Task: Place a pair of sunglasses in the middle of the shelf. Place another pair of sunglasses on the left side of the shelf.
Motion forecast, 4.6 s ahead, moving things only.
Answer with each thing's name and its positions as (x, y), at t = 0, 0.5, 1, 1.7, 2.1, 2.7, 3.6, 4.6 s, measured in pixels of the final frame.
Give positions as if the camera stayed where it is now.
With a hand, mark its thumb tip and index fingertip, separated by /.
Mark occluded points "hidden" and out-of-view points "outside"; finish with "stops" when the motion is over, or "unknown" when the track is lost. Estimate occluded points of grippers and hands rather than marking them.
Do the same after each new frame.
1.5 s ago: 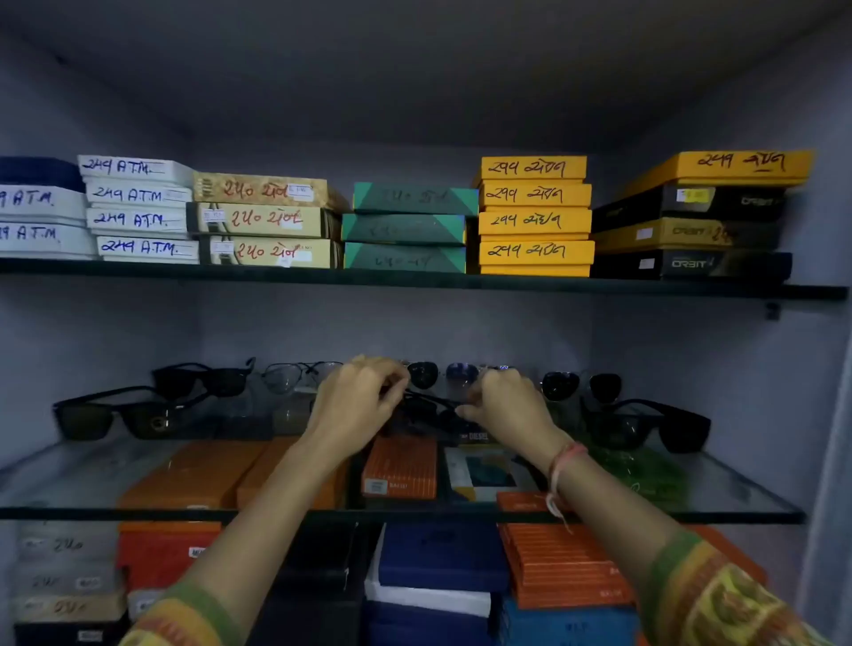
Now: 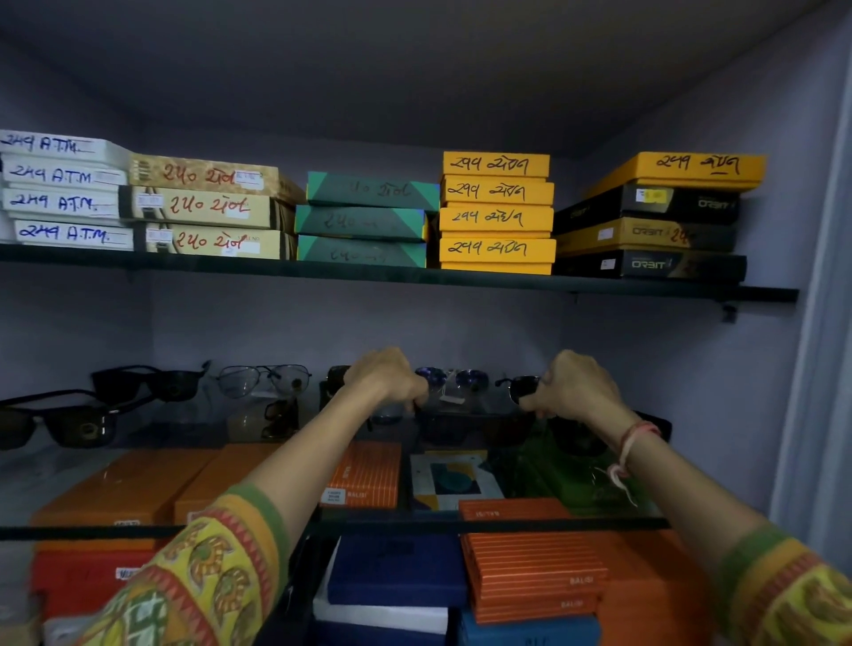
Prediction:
black sunglasses: (475, 426) (470, 425) (494, 427) stops
dark-framed brown-lens sunglasses: (264, 421) (264, 421) (264, 421) (264, 421) (264, 421) (264, 421) (237, 415) (234, 410)
left hand: (422, 400)/(412, 408) (425, 393)/(408, 404) (305, 387)/(307, 390) (284, 362)/(282, 385) (288, 368)/(268, 382) (292, 396)/(273, 403) (215, 394)/(212, 385) (175, 382)/(156, 376)
right hand: (520, 406)/(540, 415) (504, 392)/(541, 394) (354, 393)/(369, 405) (341, 379)/(352, 383) (366, 369)/(383, 378) (396, 393)/(406, 393) (320, 374)/(335, 373) (256, 376)/(276, 387)

